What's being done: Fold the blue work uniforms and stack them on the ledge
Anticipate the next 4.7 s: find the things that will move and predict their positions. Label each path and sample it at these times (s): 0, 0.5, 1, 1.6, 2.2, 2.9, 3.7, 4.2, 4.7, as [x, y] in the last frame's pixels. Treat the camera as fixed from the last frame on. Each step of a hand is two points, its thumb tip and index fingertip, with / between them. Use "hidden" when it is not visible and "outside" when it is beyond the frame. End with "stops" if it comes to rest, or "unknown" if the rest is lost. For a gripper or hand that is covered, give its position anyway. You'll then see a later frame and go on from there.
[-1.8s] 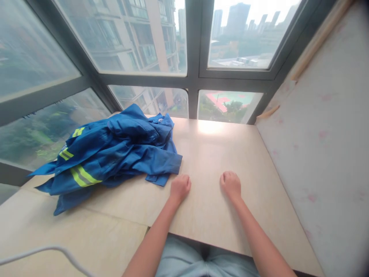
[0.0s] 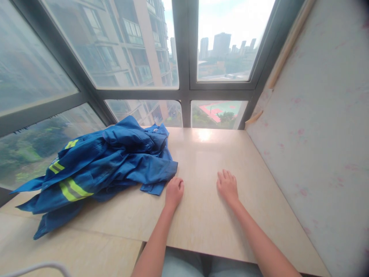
blue work jacket with reflective stripes: [104, 165] [104, 165] [104, 165] [104, 165] [104, 165] [104, 165] [104, 165] [111, 157] [134, 125]
left hand: [181, 183]/[183, 185] [181, 183]/[183, 185] [181, 183]/[183, 185] [181, 183]/[183, 184] [181, 183]/[183, 184] [178, 183]/[180, 182] [119, 154]/[97, 148] [111, 147]/[100, 150] [109, 83]/[101, 72]

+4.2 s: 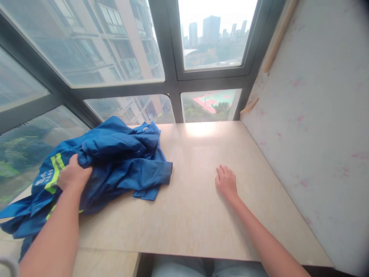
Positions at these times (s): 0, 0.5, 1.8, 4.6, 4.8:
blue work jacket with reflective stripes: [95, 165] [107, 130] [196, 172] [212, 172] [210, 170]
left hand: [93, 155]/[81, 159] [56, 79]/[43, 63] [171, 197]/[163, 186] [179, 140]/[175, 134] [177, 171]/[177, 165]
right hand: [219, 175]/[216, 169] [219, 176]/[216, 169] [213, 181]/[211, 173] [242, 131]/[243, 127] [240, 167]/[236, 163]

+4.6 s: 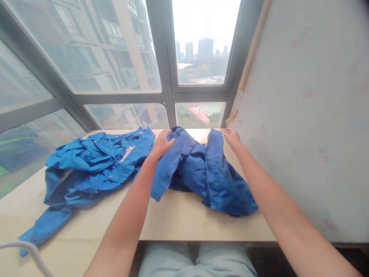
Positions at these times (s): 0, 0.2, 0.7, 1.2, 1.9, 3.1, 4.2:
left hand: [172, 141]/[169, 136] [169, 168]/[169, 163] [179, 203]/[181, 200] [170, 204]/[168, 197] [192, 206]/[191, 202] [203, 205]/[201, 202] [176, 201]/[175, 197]
right hand: [223, 135]/[223, 132] [221, 165]/[218, 162] [205, 202]/[205, 192] [210, 194]/[209, 198] [212, 198]/[211, 202] [207, 208]/[203, 200] [203, 209]/[201, 202]

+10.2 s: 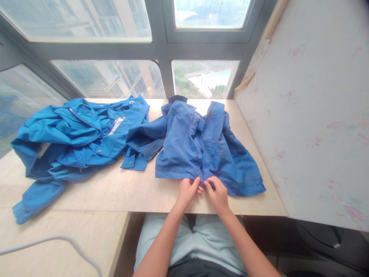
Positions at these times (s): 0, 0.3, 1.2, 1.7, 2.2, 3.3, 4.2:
blue work jacket with reflective stripes: [200, 147] [200, 147] [200, 146] [200, 146] [201, 147] [200, 153] [196, 158]
left hand: [200, 177]/[202, 189] [199, 176]/[202, 185] [200, 178]/[199, 188] [201, 180]/[199, 192] [201, 182]/[197, 194] [198, 197]/[198, 202] [200, 219]/[195, 225]
right hand: [206, 183]/[205, 185] [206, 182]/[203, 181] [204, 185]/[203, 182] [204, 185]/[202, 182] [205, 184]/[203, 182] [207, 151]/[205, 152] [197, 77]/[194, 79]

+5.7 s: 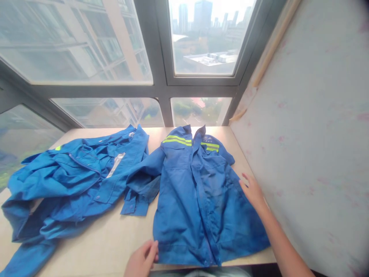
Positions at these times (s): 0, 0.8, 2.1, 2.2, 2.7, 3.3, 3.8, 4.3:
blue work jacket with reflective stripes: [199, 194] [196, 189] [192, 192] [193, 191] [197, 192] [195, 195] [194, 191] [196, 196]
left hand: [153, 239]/[151, 249] [147, 230]/[147, 222] [150, 236]/[152, 231] [150, 236]/[152, 231] [151, 232]/[150, 229] [145, 250]/[146, 252] [137, 247]/[143, 235] [144, 257]/[145, 254]
right hand: [240, 181]/[239, 174] [264, 204]/[259, 201] [179, 146]/[180, 143] [183, 148]/[183, 145] [257, 208]/[258, 199] [264, 226]/[261, 226] [270, 224]/[264, 219] [268, 228]/[263, 227]

